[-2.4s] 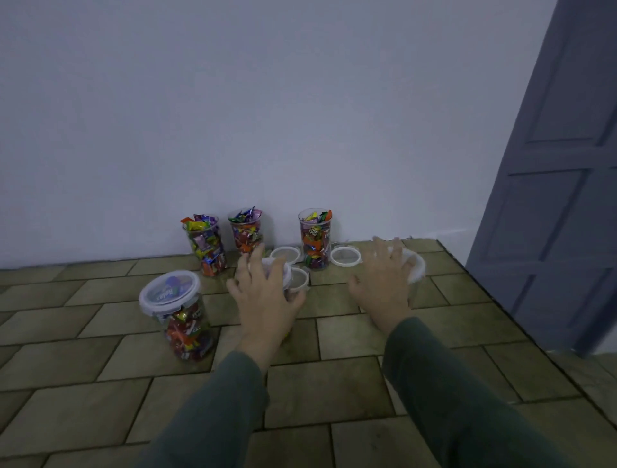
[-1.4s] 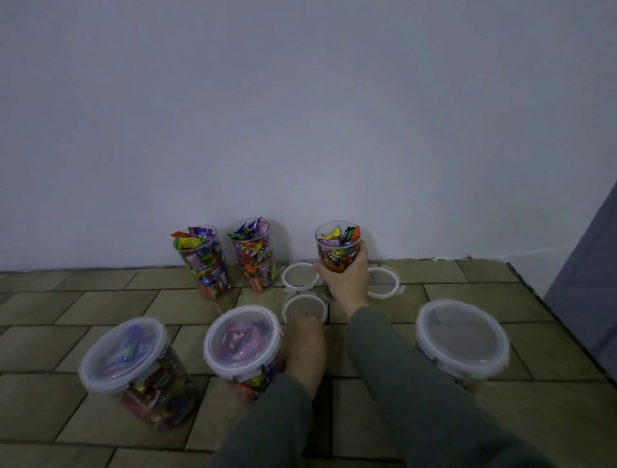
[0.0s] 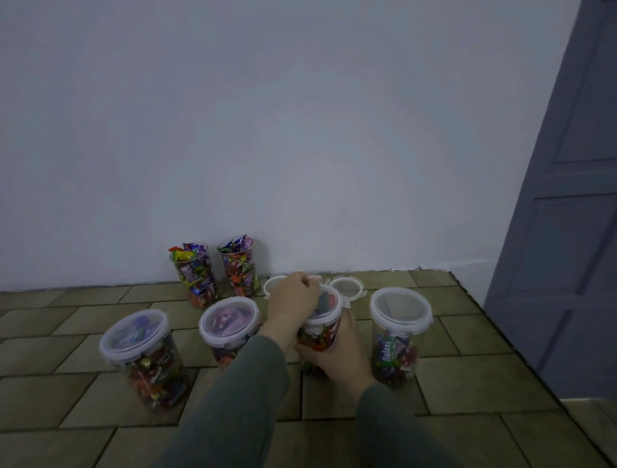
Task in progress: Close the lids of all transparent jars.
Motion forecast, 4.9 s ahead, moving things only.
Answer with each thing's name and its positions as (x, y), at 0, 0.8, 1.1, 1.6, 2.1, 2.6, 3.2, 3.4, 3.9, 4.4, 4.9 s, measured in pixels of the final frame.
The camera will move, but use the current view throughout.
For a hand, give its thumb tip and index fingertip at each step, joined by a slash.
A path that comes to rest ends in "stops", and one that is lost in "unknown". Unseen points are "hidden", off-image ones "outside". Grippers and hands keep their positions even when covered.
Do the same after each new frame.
clear candy jar with pink wrappers on top: (232, 335) (232, 335) (232, 335) (232, 335) (232, 335) (242, 346) (305, 336) (308, 342) (307, 321) stops
clear candy jar with orange wrappers: (319, 328) (320, 335) (326, 332) (334, 336) (336, 329) (341, 325) (360, 320) (359, 324) (362, 316) stops
round clear clip lid: (319, 304) (319, 305) (322, 301) (333, 306) (335, 301) (340, 297) (359, 293) stops
left hand: (313, 274)/(311, 286) (312, 287)/(316, 280) (346, 299)/(324, 292) (349, 330)/(340, 283) (352, 324)/(325, 300) (283, 327)/(258, 290) (324, 328)/(313, 291) (331, 332)/(298, 290) (234, 307)/(226, 297) (240, 288)/(224, 282) (254, 267)/(222, 256)
right hand: (291, 348)/(324, 304) (292, 354)/(323, 305) (305, 349)/(326, 316) (305, 349)/(335, 311) (311, 348)/(343, 307) (317, 341)/(356, 311) (332, 333)/(383, 305) (338, 335)/(382, 308) (225, 309)/(224, 283) (259, 305)/(264, 291) (270, 298)/(269, 288)

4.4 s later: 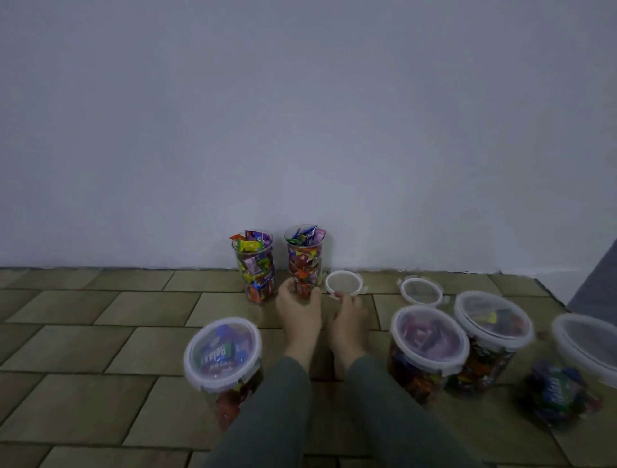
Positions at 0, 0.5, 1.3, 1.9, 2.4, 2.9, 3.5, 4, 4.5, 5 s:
clear candy jar with purple wrappers: (305, 261) (304, 256) (294, 295) (325, 329) (328, 333) (326, 332) (318, 318) (321, 318) (325, 322) (323, 323)
round clear clip lid: (343, 283) (346, 283) (316, 300) (328, 294) (329, 298) (327, 297) (318, 290) (322, 291) stops
left hand: (316, 289)/(294, 278) (323, 262)/(285, 246) (318, 301)/(276, 284) (350, 354)/(317, 302) (348, 357)/(318, 305) (345, 354)/(316, 304) (345, 336)/(291, 298) (344, 343)/(304, 297) (350, 349)/(313, 301) (346, 352)/(308, 303)
right hand: (334, 308)/(336, 291) (338, 297)/(334, 286) (317, 279)/(316, 259) (338, 260)/(329, 263) (318, 278)/(336, 280) (318, 277)/(334, 276) (328, 276)/(347, 282) (318, 312)/(330, 285) (321, 315)/(337, 291) (340, 314)/(338, 289)

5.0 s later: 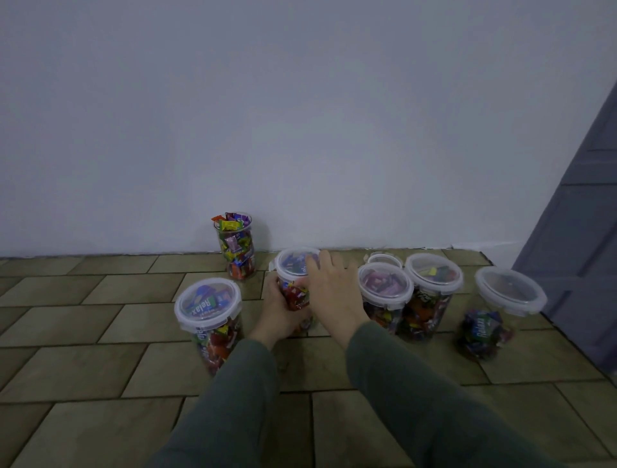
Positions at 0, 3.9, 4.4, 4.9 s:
clear candy jar with purple wrappers: (297, 289) (308, 297) stops
clear candy jar with yellow wrappers on top: (235, 246) hidden hidden (282, 245)
round clear clip lid: (298, 263) (308, 276) stops
round clear clip lid: (384, 262) (281, 229) stops
right hand: (310, 275)/(309, 255) (268, 216)/(273, 212) (270, 215)/(274, 215) (277, 212)/(297, 219)

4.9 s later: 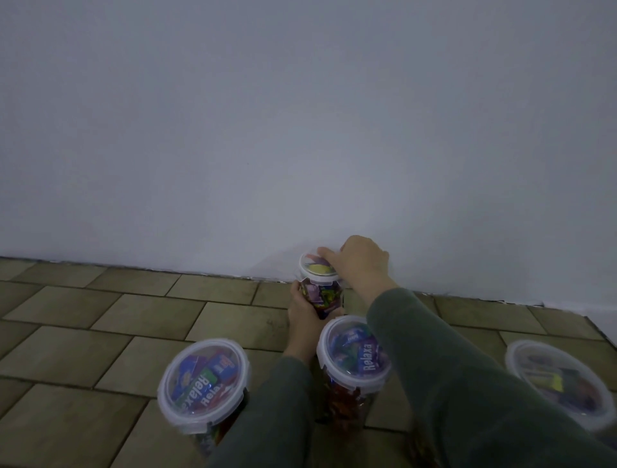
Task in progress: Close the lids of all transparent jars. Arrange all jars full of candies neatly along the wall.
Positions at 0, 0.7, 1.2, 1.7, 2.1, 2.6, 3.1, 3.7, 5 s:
clear candy jar with blue wrappers on top: (207, 399) (207, 399) (207, 399) (207, 399) (207, 399) (224, 422) (219, 354) (231, 283) (245, 264)
clear candy jar with purple wrappers: (352, 376) (352, 376) (352, 376) (352, 376) (351, 376) (322, 377) (282, 340) (278, 282) (285, 265)
round clear clip lid: (355, 350) (355, 350) (355, 350) (355, 350) (354, 344) (321, 344) (279, 309) (276, 254) (287, 240)
left hand: (331, 285)/(307, 283) (330, 285)/(305, 277) (331, 283)/(305, 279) (343, 306)/(308, 283) (304, 295)/(294, 267) (227, 408)/(251, 330) (225, 339)/(227, 289) (237, 269)/(238, 241) (338, 310)/(341, 268)
right hand: (318, 246)/(343, 256) (296, 270)/(310, 261) (340, 281)/(317, 261) (330, 284)/(318, 261) (327, 391)/(341, 338) (313, 394)/(309, 320) (285, 346)/(282, 288) (275, 271)/(277, 238) (410, 400)/(440, 353)

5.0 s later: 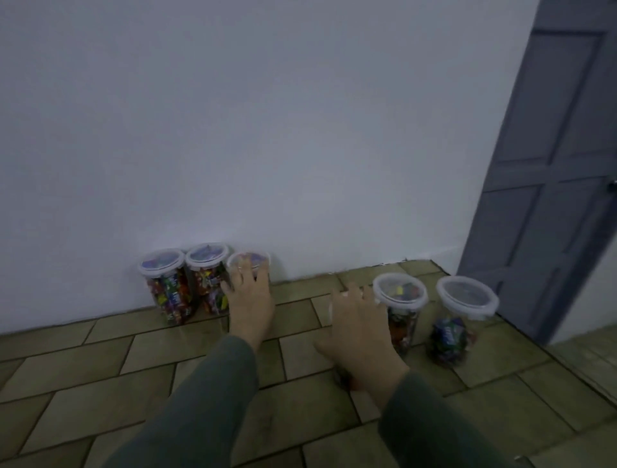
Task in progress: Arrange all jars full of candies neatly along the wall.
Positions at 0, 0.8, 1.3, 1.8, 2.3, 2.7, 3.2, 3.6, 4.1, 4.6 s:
clear candy jar with pink wrappers on top: (355, 343) (313, 298) (291, 268) stops
half-filled clear candy jar: (458, 320) (458, 320) (458, 320) (458, 320) (458, 320) (452, 321) (437, 313) (432, 314) (391, 286) (364, 260)
clear candy jar with orange wrappers: (398, 314) (398, 314) (398, 314) (398, 314) (395, 318) (388, 316) (367, 310) (367, 310) (350, 292) (328, 265)
clear candy jar with yellow wrappers on top: (249, 286) (253, 287) (254, 271) stops
round clear clip lid: (400, 290) (400, 290) (400, 290) (400, 290) (393, 285) (390, 287) (366, 283) (367, 281) (349, 267) (326, 244)
round clear clip lid: (249, 262) (250, 261) (250, 248) stops
left hand: (263, 297)/(259, 263) (251, 281)/(259, 260) (250, 279)/(258, 251) (269, 270)/(265, 243) (393, 301)/(394, 281) (402, 314)/(410, 283) (378, 317)/(387, 285) (382, 326)/(388, 283) (359, 286)/(366, 254) (335, 260)/(338, 233)
right hand: (319, 329)/(333, 295) (308, 294)/(308, 257) (289, 256)/(286, 233) (294, 253)/(290, 228) (401, 280)/(396, 263) (450, 320)/(450, 279) (435, 317)/(425, 275) (443, 361)/(432, 305) (390, 295)/(383, 252) (360, 263)/(358, 226)

